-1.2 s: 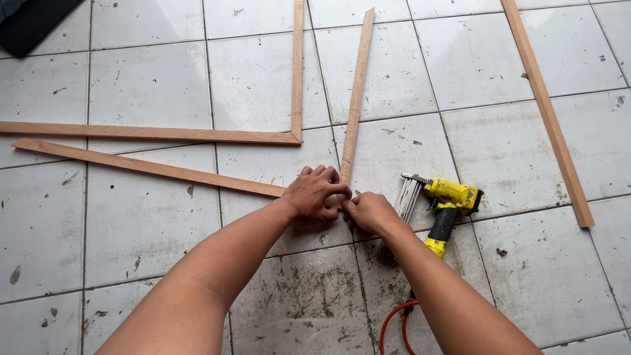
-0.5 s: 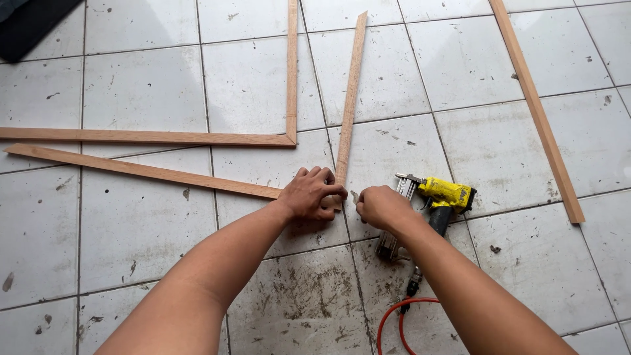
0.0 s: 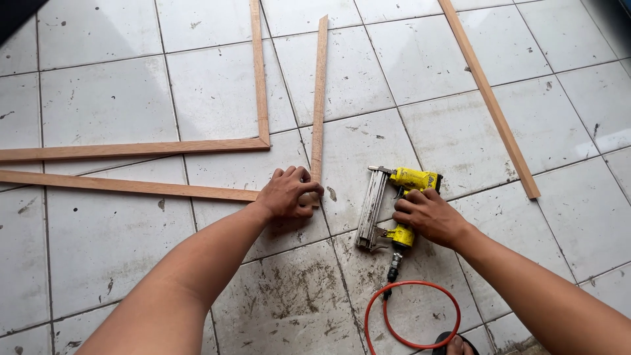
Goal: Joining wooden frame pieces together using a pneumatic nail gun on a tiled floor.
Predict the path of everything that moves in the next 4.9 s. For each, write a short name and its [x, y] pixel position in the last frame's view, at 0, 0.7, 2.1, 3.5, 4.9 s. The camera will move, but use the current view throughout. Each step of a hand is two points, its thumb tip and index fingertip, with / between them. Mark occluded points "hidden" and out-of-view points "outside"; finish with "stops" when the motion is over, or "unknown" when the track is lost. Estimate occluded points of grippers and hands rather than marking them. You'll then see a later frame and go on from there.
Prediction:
yellow pneumatic nail gun with orange hose: [406, 197] [356, 248] [333, 240] [355, 216] [347, 208]
L-shaped wooden frame piece: [212, 193] [207, 194] [203, 196] [221, 178] [218, 181]
left hand: [308, 207]/[317, 191] [312, 208]/[319, 193] [312, 208]/[319, 193] [320, 183]/[330, 156] [327, 188]/[341, 163]
right hand: [407, 215]/[395, 212] [350, 262]/[360, 255] [321, 260]/[326, 235] [345, 240]/[352, 209] [338, 233]/[342, 202]

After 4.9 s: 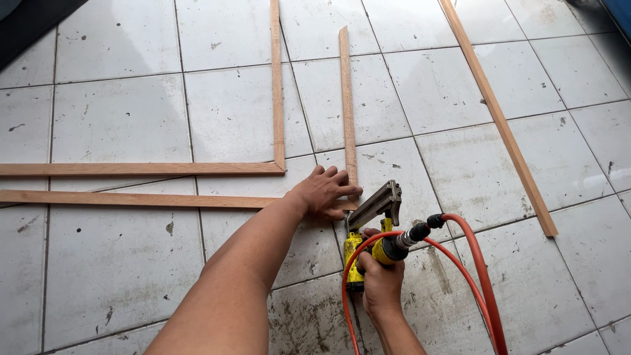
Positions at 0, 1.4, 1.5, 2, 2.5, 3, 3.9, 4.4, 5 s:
yellow pneumatic nail gun with orange hose: [373, 240] [420, 224] [426, 229] [427, 240] [430, 221] [416, 218] [414, 218] [419, 218] [423, 220]
L-shaped wooden frame piece: [237, 202] [222, 211] [220, 212] [235, 216] [247, 215] stops
left hand: [346, 215]/[360, 191] [283, 227]/[295, 203] [259, 237]/[270, 215] [313, 243]/[314, 215] [318, 229]/[323, 220] stops
right hand: [361, 264]/[366, 232] [412, 246]/[406, 223] [419, 250]/[409, 228] [438, 257]/[422, 236] [442, 241]/[424, 225] [425, 235]/[409, 218] [426, 233]/[412, 220] [431, 235]/[419, 221] [436, 237]/[425, 226]

